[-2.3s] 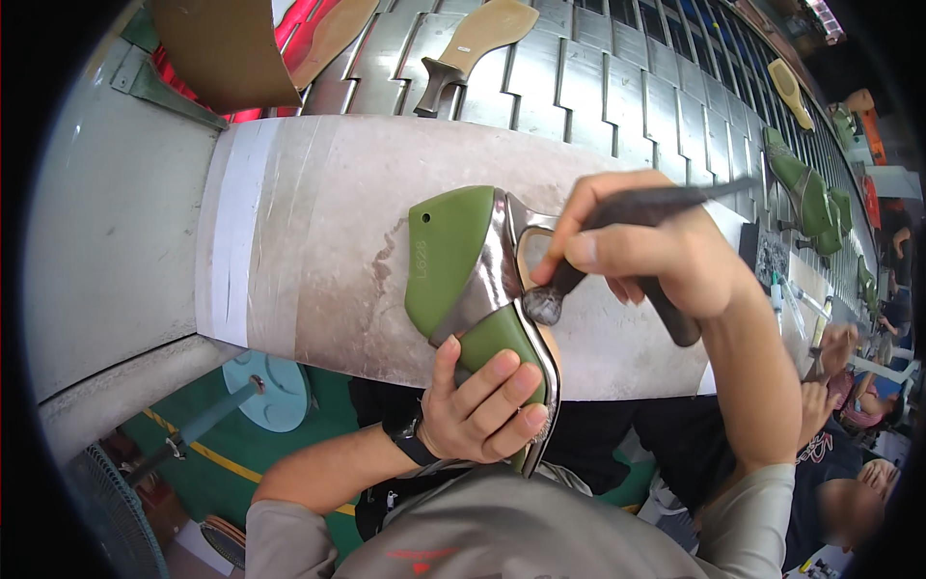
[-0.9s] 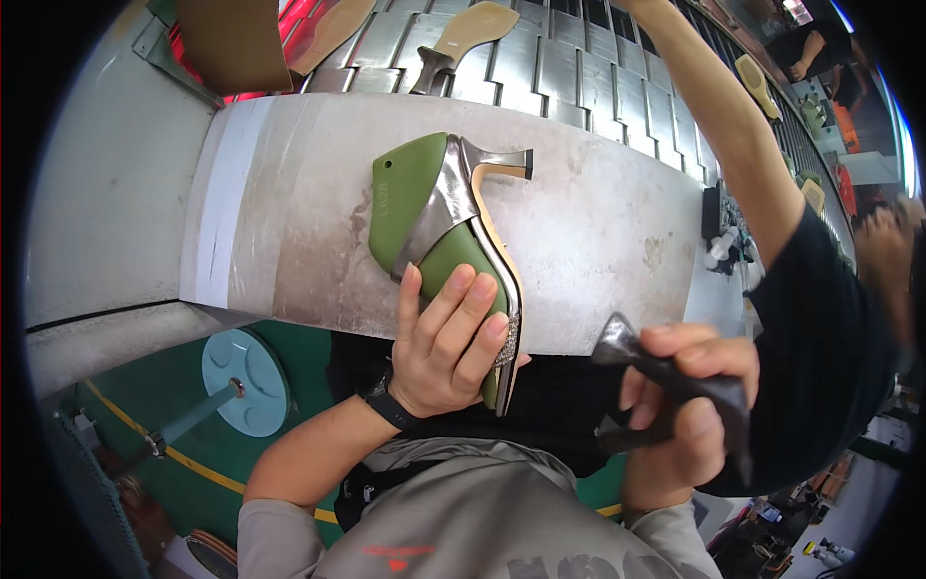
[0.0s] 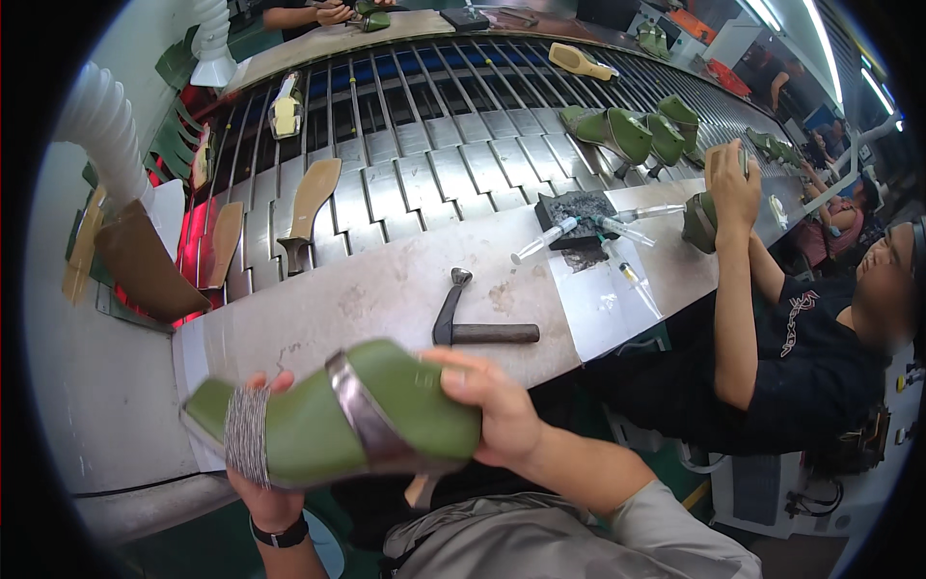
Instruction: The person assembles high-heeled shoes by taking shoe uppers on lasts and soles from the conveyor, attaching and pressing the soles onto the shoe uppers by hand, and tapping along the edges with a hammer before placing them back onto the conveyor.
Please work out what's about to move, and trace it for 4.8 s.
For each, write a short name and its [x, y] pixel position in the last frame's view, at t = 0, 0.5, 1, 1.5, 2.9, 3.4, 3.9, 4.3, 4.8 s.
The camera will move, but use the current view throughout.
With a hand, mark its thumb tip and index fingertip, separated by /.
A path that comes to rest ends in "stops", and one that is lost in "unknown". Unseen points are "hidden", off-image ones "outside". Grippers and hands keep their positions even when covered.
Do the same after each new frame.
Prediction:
heeled shoe on green last: [347, 417] [399, 163] [409, 165] stops
tan sole with heel: [308, 206] [308, 206] [319, 198] [285, 266] [331, 294] [344, 319] [344, 325] [342, 330] [454, 438]
green last with silver-strapped upper: [287, 109] [287, 109] [287, 109] [287, 109] [290, 101] [225, 314] [236, 392] [304, 425] [226, 442]
plastic syringe: [543, 242] [537, 244] [532, 246] [593, 259] [568, 246] stops
left hand: [234, 438]/[267, 388] outside [309, 245]/[279, 223] [274, 292]/[279, 259] [307, 119]/[261, 111] [256, 380]/[184, 336] [251, 457]/[226, 441] [359, 486]/[361, 479] [309, 483]/[276, 433]
right hand: [446, 354]/[396, 351] [409, 154]/[423, 140] [544, 249]/[542, 222] [572, 253]/[573, 234] [406, 377]/[379, 347] [362, 408]/[357, 376] [383, 334]/[374, 336] [382, 380]/[382, 357] [477, 463]/[459, 443]

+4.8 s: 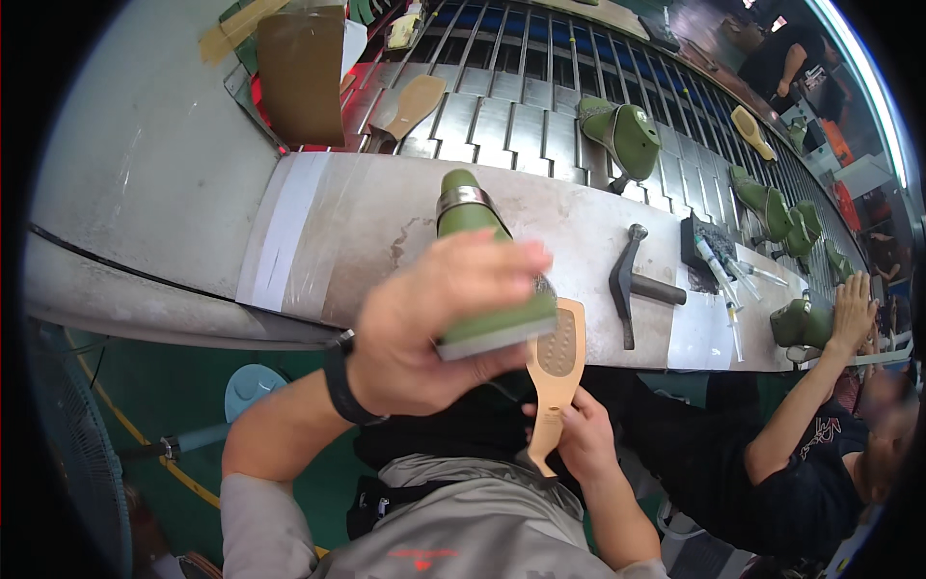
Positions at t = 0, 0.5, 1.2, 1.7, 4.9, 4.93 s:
tan sole with heel: [556, 373] [559, 384] [520, 379] [500, 379] [315, 359] [312, 351]
green last with silver-strapped upper: [485, 261] [527, 270] [463, 270] [481, 290] [309, 267] [307, 262]
left hand: [507, 342]/[523, 280] [526, 220]/[548, 166] [422, 415]/[534, 227] [450, 476]/[545, 254] [296, 285]/[262, 262] [291, 279]/[258, 254]
right hand: [569, 403]/[554, 381] [562, 396]/[520, 381] [530, 395]/[494, 406] [533, 402]/[494, 417] [357, 409]/[367, 391] [361, 398]/[372, 384]

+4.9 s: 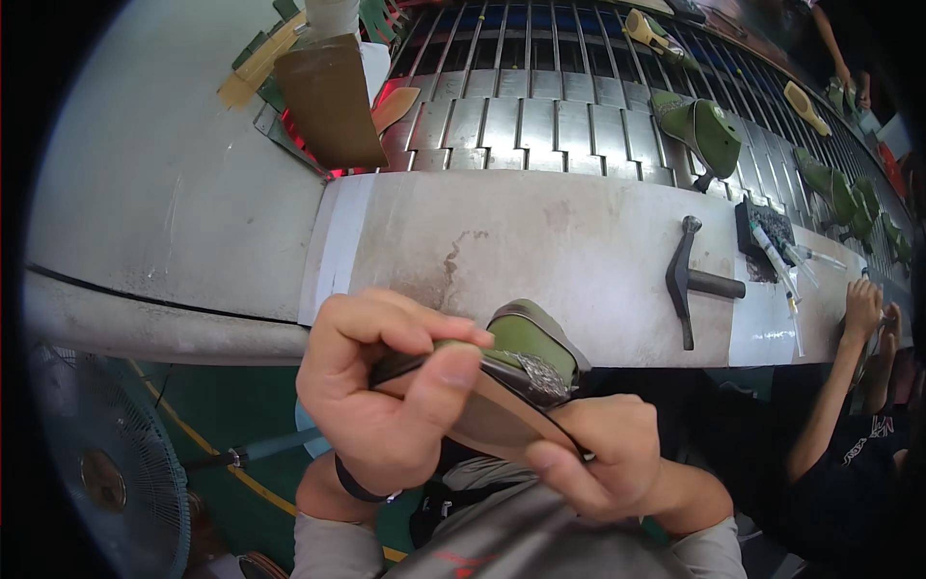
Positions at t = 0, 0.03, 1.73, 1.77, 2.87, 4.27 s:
tan sole with heel: [489, 420] [484, 411] [547, 333] [540, 332] [472, 343] [524, 302]
green last with silver-strapped upper: [518, 359] [513, 355] [549, 317] [542, 314] [463, 300] [493, 306]
left hand: [480, 363]/[424, 337] [467, 354]/[414, 326] [417, 241]/[482, 239] [406, 223]/[477, 228] [400, 248]/[505, 261] [523, 169]/[535, 186]
right hand: [521, 452]/[525, 432] [525, 441]/[529, 425] [642, 378]/[629, 345] [618, 393]/[616, 357] [484, 323]/[484, 296] [504, 250]/[552, 273]

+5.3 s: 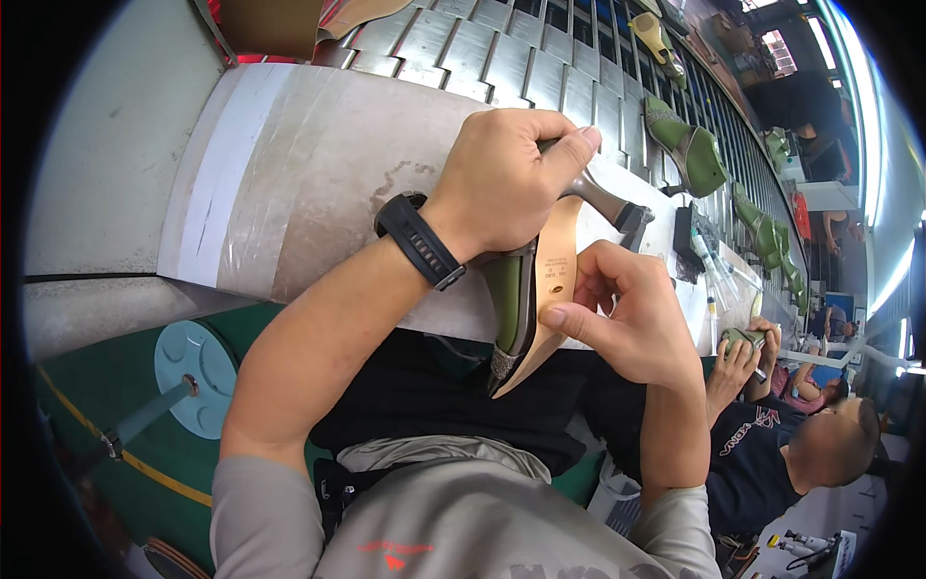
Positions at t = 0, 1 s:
tan sole with heel: [554, 289] [512, 291]
green last with silver-strapped upper: [512, 289] [515, 241]
left hand: [595, 134]/[575, 154] [479, 313]/[462, 273]
right hand: [544, 308]/[584, 297] [533, 290]/[561, 262]

